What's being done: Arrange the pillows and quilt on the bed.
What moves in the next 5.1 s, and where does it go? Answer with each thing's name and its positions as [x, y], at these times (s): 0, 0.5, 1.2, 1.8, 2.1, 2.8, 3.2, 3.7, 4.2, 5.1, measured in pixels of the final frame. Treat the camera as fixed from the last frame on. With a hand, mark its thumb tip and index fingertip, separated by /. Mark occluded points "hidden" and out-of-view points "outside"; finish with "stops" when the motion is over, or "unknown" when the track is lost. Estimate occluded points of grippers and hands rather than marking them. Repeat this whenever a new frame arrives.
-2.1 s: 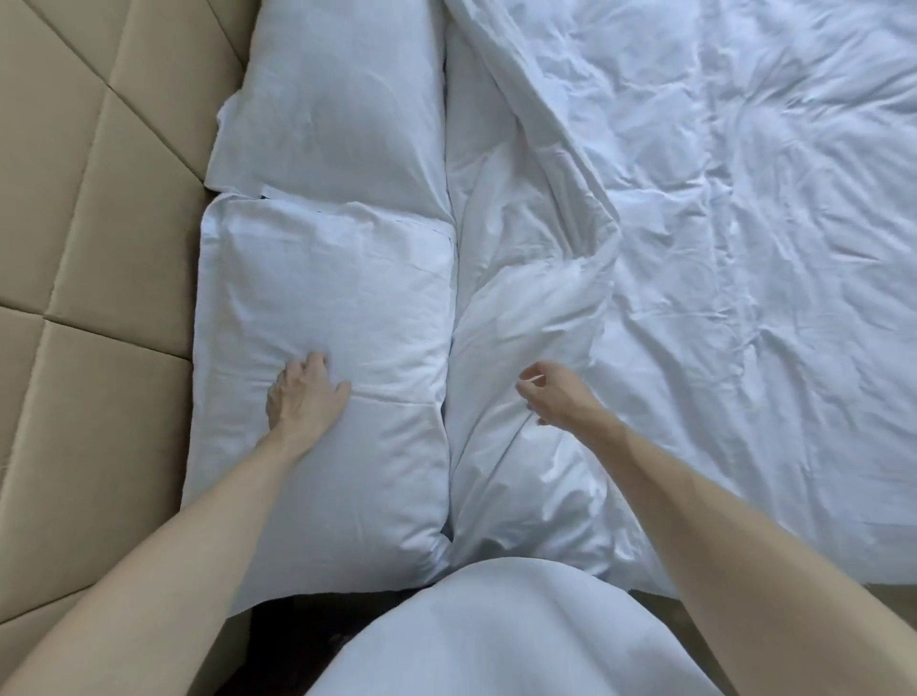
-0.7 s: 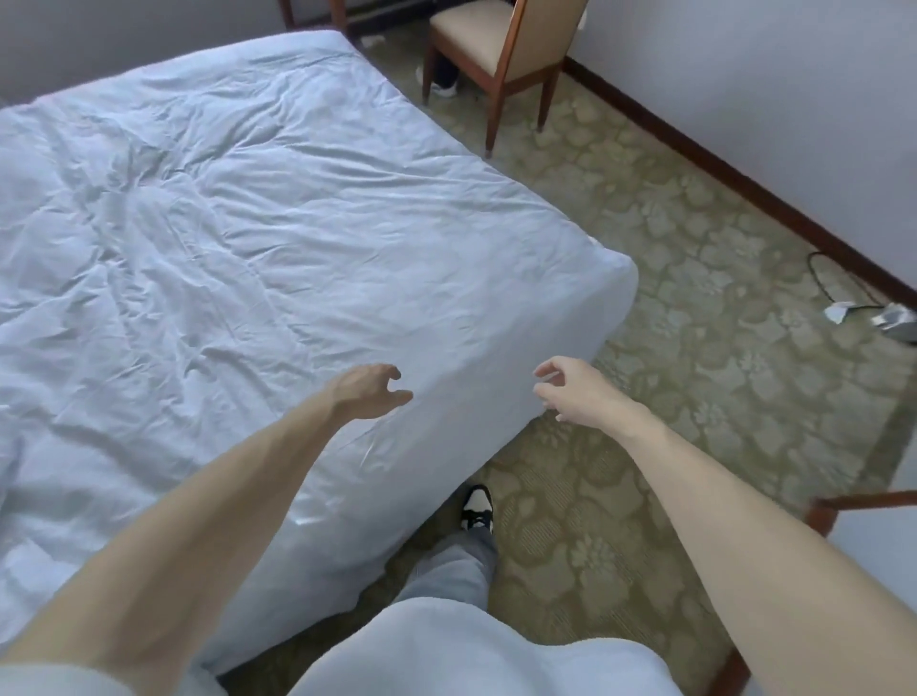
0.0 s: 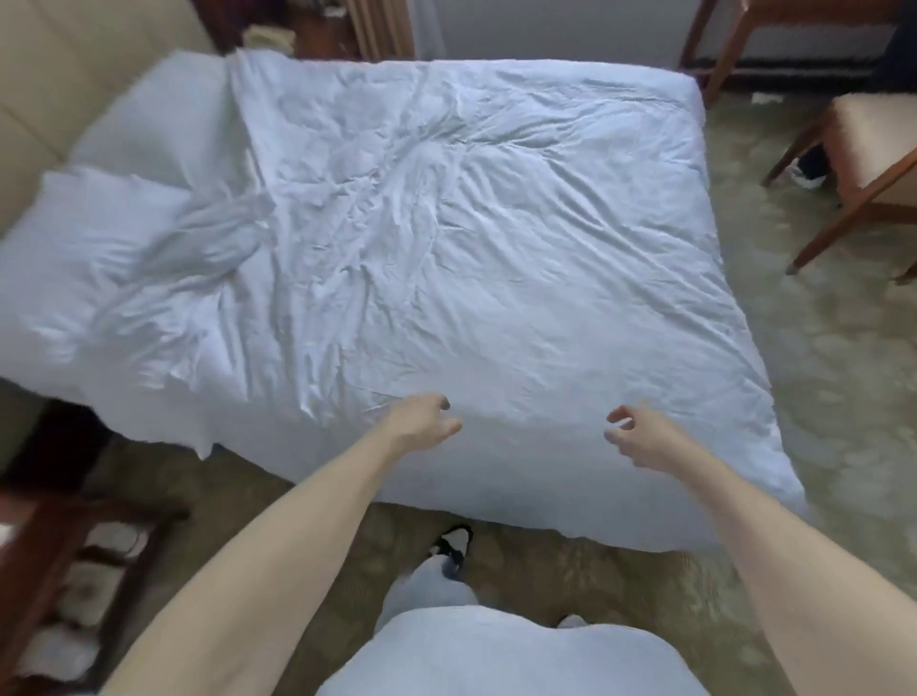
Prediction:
white quilt: [458, 265] [458, 265] [458, 265] [458, 265] [646, 305] [654, 278] [687, 246] [469, 234] [469, 234] [561, 212]
left hand: [458, 418]/[442, 402] [427, 583]/[396, 571] [727, 625]/[681, 611] [829, 504]/[807, 527] [782, 474]/[781, 505] [819, 461]/[802, 471] [858, 451]/[837, 459] [837, 303]/[806, 307] [836, 247]/[818, 252] [713, 272]/[684, 259]
right hand: [605, 430]/[612, 422] [553, 457]/[546, 441] [846, 510]/[824, 483] [829, 464]/[830, 469] [772, 450]/[771, 457] [826, 452]/[839, 460] [860, 418]/[856, 417] outside/[898, 249] [887, 188]/[872, 194] [727, 221]/[721, 230]

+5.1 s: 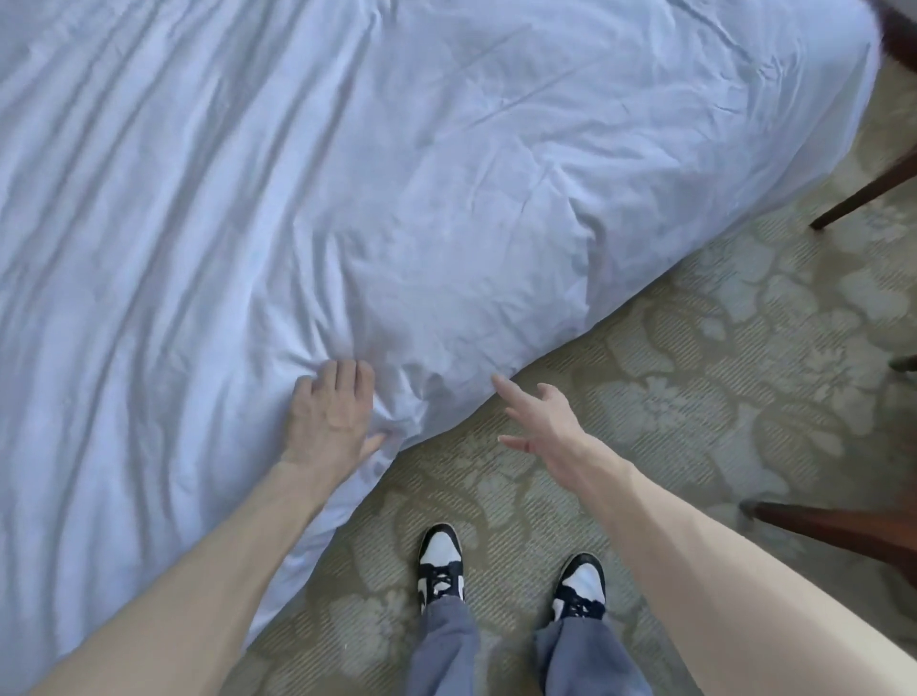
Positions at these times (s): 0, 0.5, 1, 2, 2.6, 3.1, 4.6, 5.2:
white quilt: [344, 144] [358, 206] [387, 98] outside outside outside [180, 89] [180, 89]
left hand: [390, 434]/[345, 372] [358, 429]/[374, 424] [469, 386]/[450, 367] [617, 198]/[636, 178] [795, 74]/[760, 73] [761, 66]/[787, 38] outside outside
right hand: [490, 375]/[536, 382] [509, 388]/[519, 394] [601, 351]/[597, 348] [724, 229]/[722, 242] [853, 166]/[841, 189] [830, 87]/[827, 109] outside outside

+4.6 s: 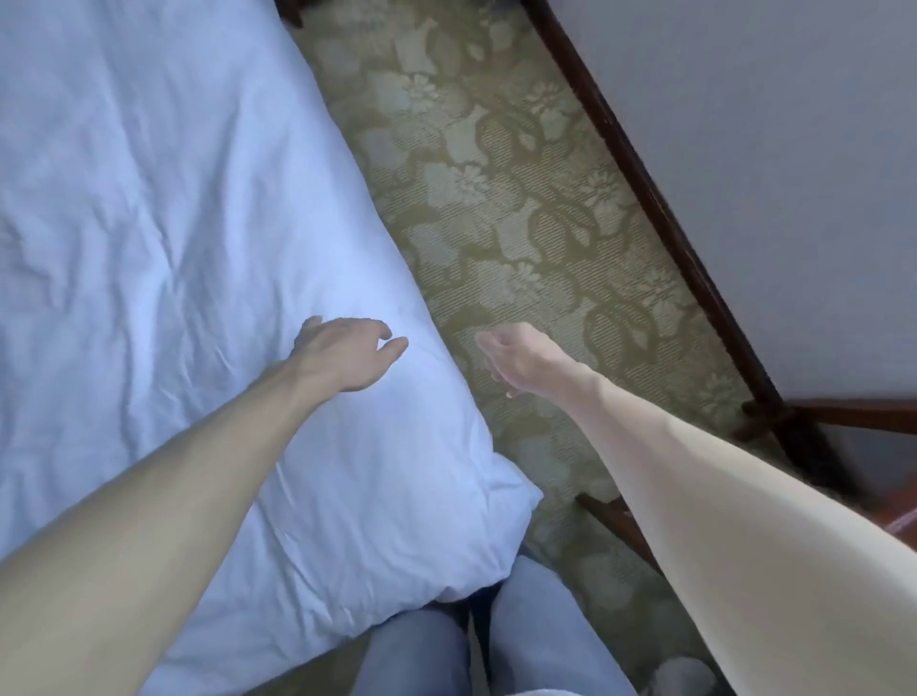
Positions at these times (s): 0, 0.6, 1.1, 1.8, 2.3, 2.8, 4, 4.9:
white quilt: [158, 273] [158, 273] [158, 273] [158, 273] [158, 273] [158, 273] outside outside
left hand: [401, 333]/[386, 330] [243, 26]/[203, 37] outside outside outside outside outside outside
right hand: [486, 339]/[497, 370] outside outside outside outside outside outside outside

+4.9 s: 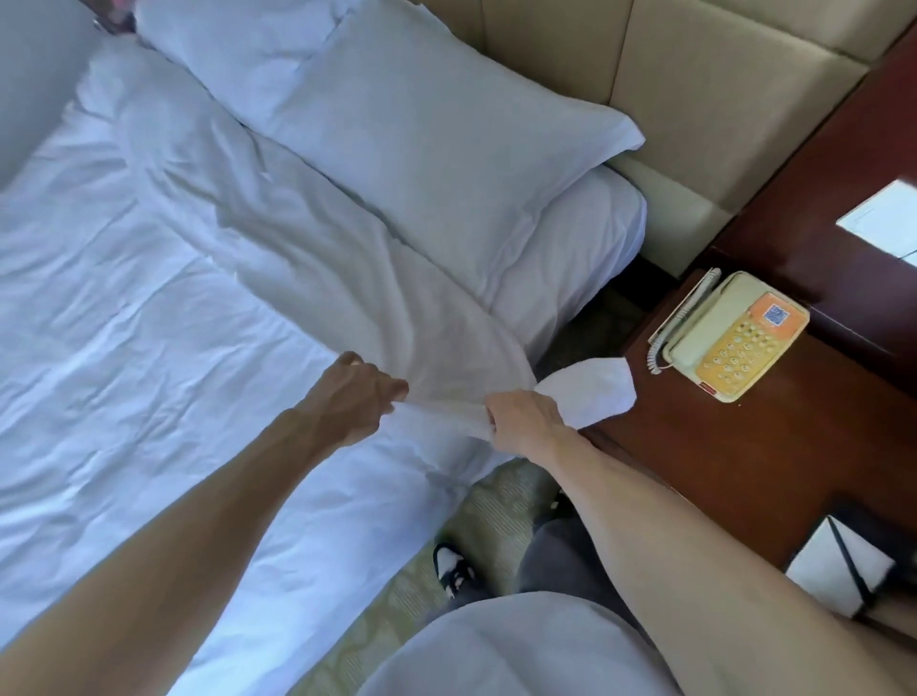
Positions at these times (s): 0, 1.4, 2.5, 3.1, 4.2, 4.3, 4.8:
white quilt: [158, 344] [112, 393] [254, 319] [256, 367] [309, 446] [318, 435] [359, 381]
left hand: [386, 396]/[392, 398] [356, 388]/[346, 365] [397, 307]/[375, 278] [354, 381]/[351, 379] [409, 502]/[407, 513] [419, 492]/[414, 495] [472, 420]/[478, 386]
right hand: [500, 424]/[494, 416] [470, 348]/[475, 322] [450, 281]/[464, 284] [430, 366]/[414, 355] [532, 502]/[547, 505] [519, 458]/[521, 459] [536, 435]/[536, 437]

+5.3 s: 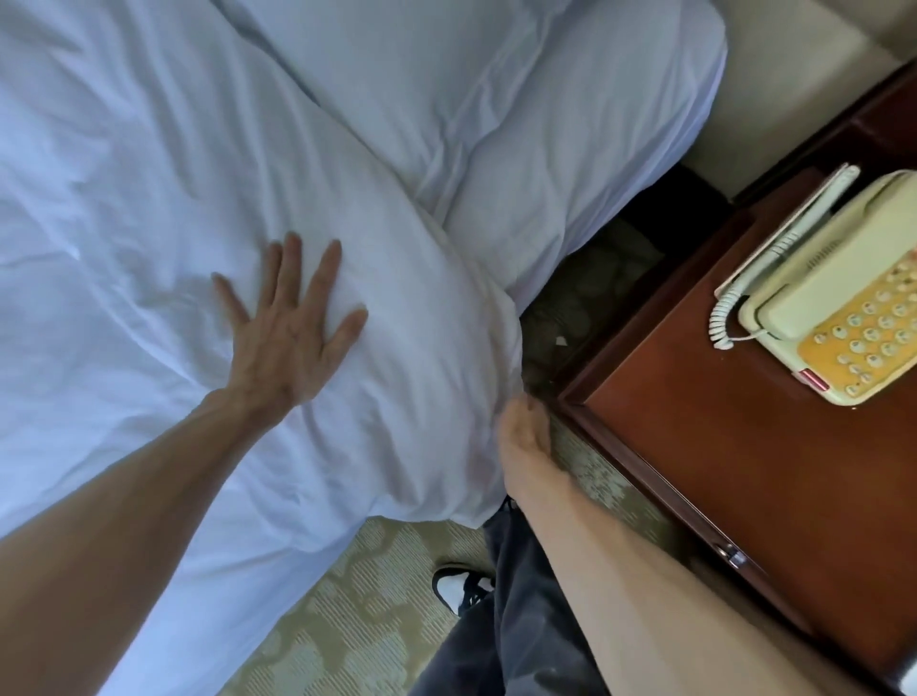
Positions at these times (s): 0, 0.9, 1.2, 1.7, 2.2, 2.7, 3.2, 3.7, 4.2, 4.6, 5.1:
white quilt: [186, 287] outside outside outside outside outside outside outside outside outside outside
left hand: [357, 310]/[328, 245] [177, 200]/[151, 138] [129, 157]/[111, 90] outside outside outside outside outside outside outside outside
right hand: [525, 388]/[523, 400] [280, 178]/[256, 150] [165, 92]/[180, 42] [12, 8]/outside outside outside outside outside outside outside outside

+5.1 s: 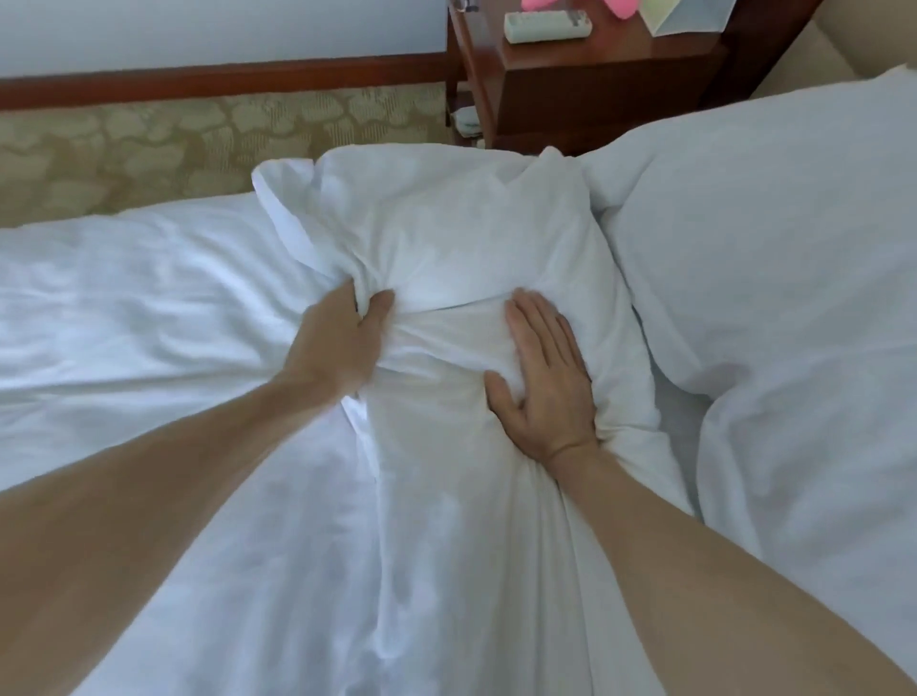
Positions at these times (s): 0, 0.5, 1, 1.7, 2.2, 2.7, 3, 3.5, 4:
white quilt: [301, 445] [345, 401] [349, 410] [268, 519] outside outside hidden hidden hidden
left hand: [383, 288]/[378, 300] [530, 236]/[534, 188] [547, 231]/[534, 194] outside/[358, 635] [319, 689]/[326, 641] outside unknown
right hand: [493, 364]/[519, 303] [496, 366]/[520, 302] [489, 363]/[517, 300] [493, 357]/[525, 296] [454, 576]/[427, 457] outside unknown

